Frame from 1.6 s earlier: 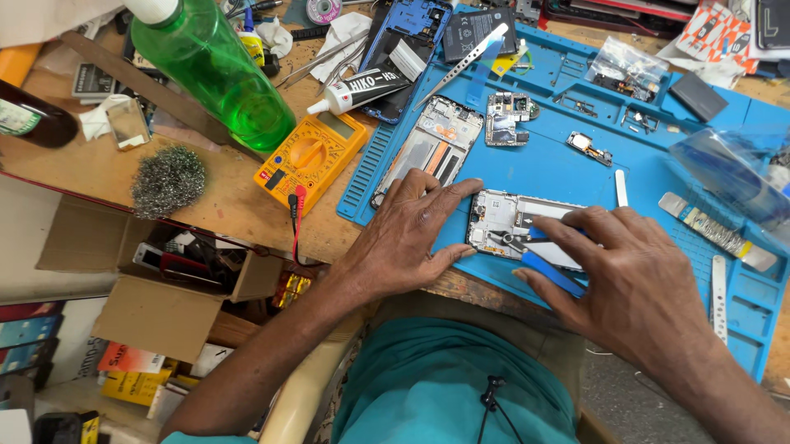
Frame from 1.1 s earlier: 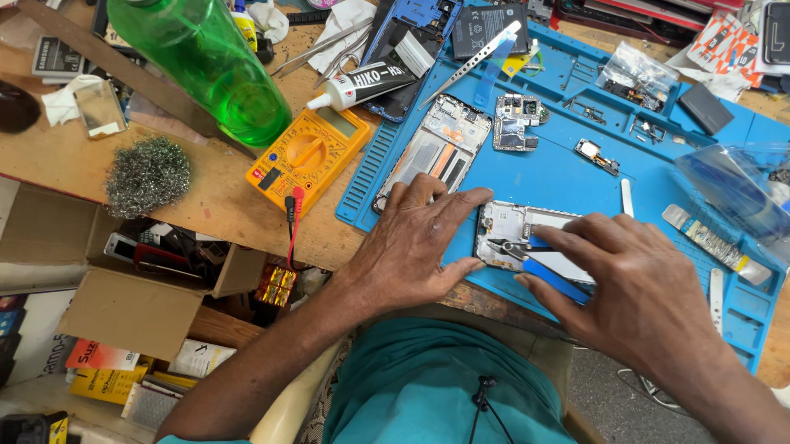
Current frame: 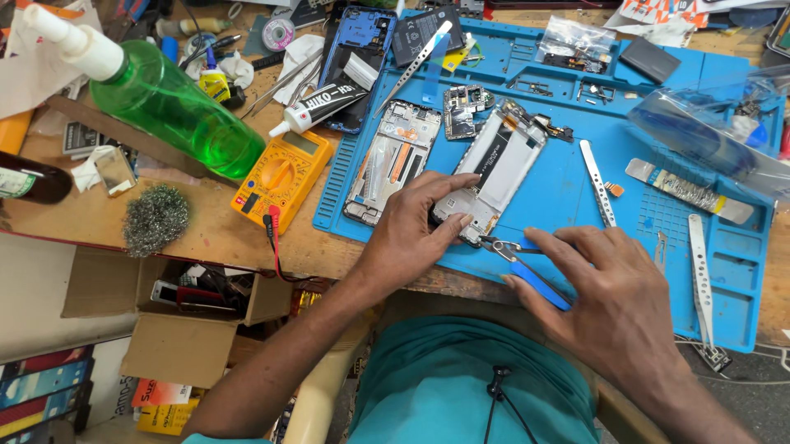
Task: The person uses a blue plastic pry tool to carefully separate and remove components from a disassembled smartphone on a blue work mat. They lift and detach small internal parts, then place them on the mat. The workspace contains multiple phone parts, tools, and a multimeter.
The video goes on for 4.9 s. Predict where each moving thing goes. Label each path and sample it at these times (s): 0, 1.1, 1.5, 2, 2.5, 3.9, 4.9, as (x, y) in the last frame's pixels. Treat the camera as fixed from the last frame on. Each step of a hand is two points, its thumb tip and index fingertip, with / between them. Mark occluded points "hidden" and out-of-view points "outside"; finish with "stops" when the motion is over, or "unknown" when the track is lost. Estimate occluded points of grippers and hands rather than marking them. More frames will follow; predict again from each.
blue-handled cutting pliers: (522, 261) (518, 255) (515, 253) (520, 253) (522, 257) (521, 264) (548, 248)
silver phone frame with black flex cable: (492, 173) (492, 168) (494, 169) (495, 169) (493, 169) (499, 165) (544, 217)
left hand: (469, 218)/(479, 177) (469, 221)/(478, 182) (469, 218)/(479, 182) (470, 217)/(478, 184) (471, 217)/(477, 183) (474, 220)/(482, 187) (528, 226)/(529, 213)
right hand: (522, 284)/(532, 235) (510, 273)/(517, 230) (518, 277)/(520, 236) (512, 273)/(524, 228) (521, 278)/(525, 231) (517, 284)/(520, 235) (525, 290)/(559, 217)

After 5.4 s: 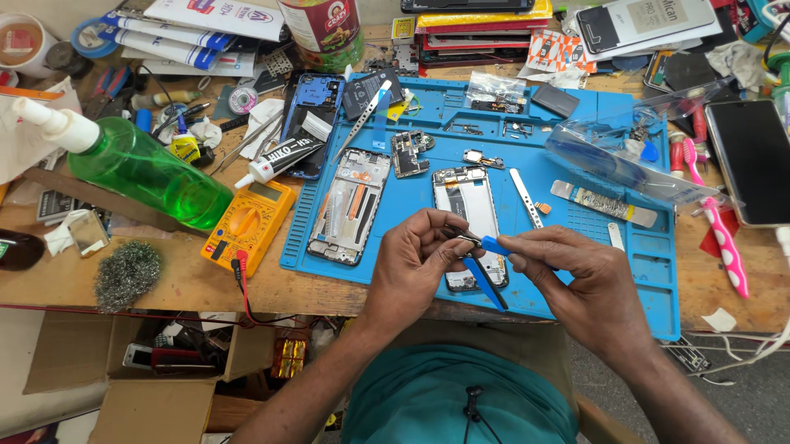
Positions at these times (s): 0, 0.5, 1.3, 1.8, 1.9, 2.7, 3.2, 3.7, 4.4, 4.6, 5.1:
blue-handled cutting pliers: (483, 257) (485, 239) (492, 249) (524, 246) (519, 249) (516, 260) (548, 268) (544, 267) (537, 277) stops
left hand: (465, 243)/(466, 229) (470, 220)/(471, 208) (483, 235)/(481, 232) (491, 213)/(504, 208) (492, 210)/(503, 209) (483, 219)/(493, 222) (463, 246)/(456, 210) (457, 288)/(457, 210) (464, 283)/(476, 232) stops
right hand: (522, 263)/(504, 238) (492, 280)/(506, 214) (533, 254)/(476, 246) (558, 241)/(505, 254) (555, 243)/(504, 256) (549, 258)/(488, 277) (568, 293)/(532, 264) (562, 295)/(552, 246) (554, 304)/(537, 255) (559, 302)/(537, 255) (564, 302)/(543, 260)

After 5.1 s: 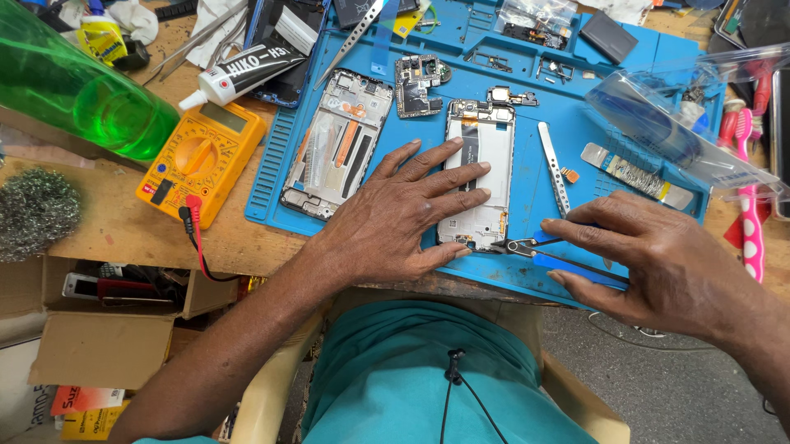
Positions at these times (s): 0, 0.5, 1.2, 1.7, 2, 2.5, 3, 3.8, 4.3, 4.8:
right hand: (565, 279)/(550, 230) (565, 285)/(545, 234) (563, 284)/(545, 236) (568, 288)/(546, 235) (566, 284)/(543, 236) (564, 291)/(544, 236) (566, 290)/(542, 238) (572, 302)/(540, 240) (578, 303)/(543, 248) (567, 297)/(544, 239)

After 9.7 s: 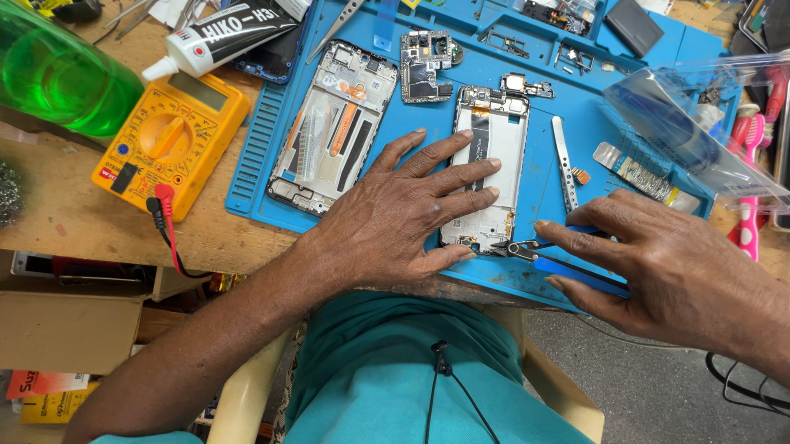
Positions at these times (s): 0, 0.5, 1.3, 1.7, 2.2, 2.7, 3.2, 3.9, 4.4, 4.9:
blue-handled cutting pliers: (541, 254) (540, 254) (542, 255) (542, 257) (548, 251) (543, 256) (538, 253) (537, 256) (535, 258) (615, 272)
left hand: (466, 261)/(488, 196) (466, 262)/(488, 198) (467, 262)/(489, 198) (467, 261)/(488, 198) (467, 262)/(488, 198) (466, 263)/(487, 199) (467, 265)/(488, 201) (467, 263)/(487, 199) (465, 263)/(486, 199) (475, 261)/(509, 191)
right hand: (566, 286)/(542, 233) (566, 286)/(541, 234) (573, 284)/(541, 236) (568, 287)/(538, 233) (570, 282)/(545, 229) (566, 289)/(541, 235) (563, 279)/(531, 223) (564, 289)/(537, 231) (560, 291)/(527, 235) (615, 303)/(618, 226)

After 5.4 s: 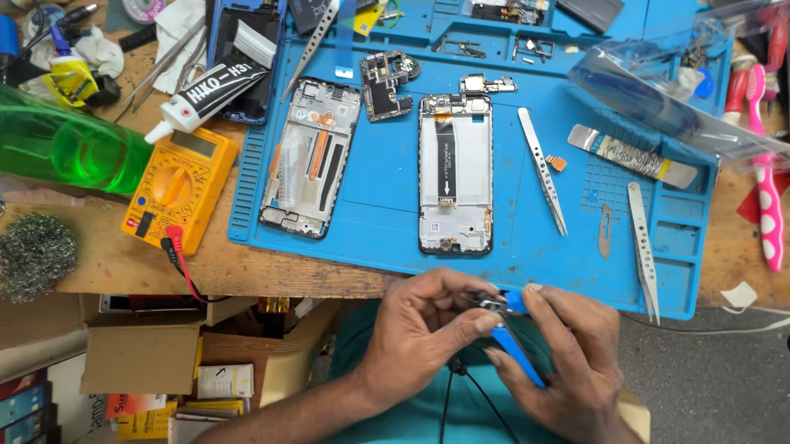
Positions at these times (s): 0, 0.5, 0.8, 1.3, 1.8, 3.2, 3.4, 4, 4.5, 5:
blue-handled cutting pliers: (506, 321) (500, 312) (495, 306) (486, 294) (516, 294) (715, 302) (697, 305) (623, 263) (511, 192) (492, 181)
silver phone frame with black flex cable: (456, 174) (456, 174) (456, 174) (456, 174) (456, 174) (530, 175) (500, 186) (468, 264) (458, 255) (458, 256)
left hand: (489, 316)/(495, 292) (473, 297)/(475, 276) (476, 295)/(479, 275) (470, 281)/(472, 262) (492, 293)/(503, 258) (520, 167)/(533, 136) (504, 152)/(504, 67) (440, 242)/(434, 170) (422, 272)/(416, 209) (422, 276)/(417, 219)
right hand: (495, 343)/(532, 295) (514, 318)/(522, 285) (546, 290)/(546, 267) (511, 312)/(508, 264) (579, 299)/(502, 270) (744, 367)/(676, 277) (715, 348)/(671, 272) (627, 296)/(619, 233) (519, 218)/(506, 162) (500, 207)/(481, 156)

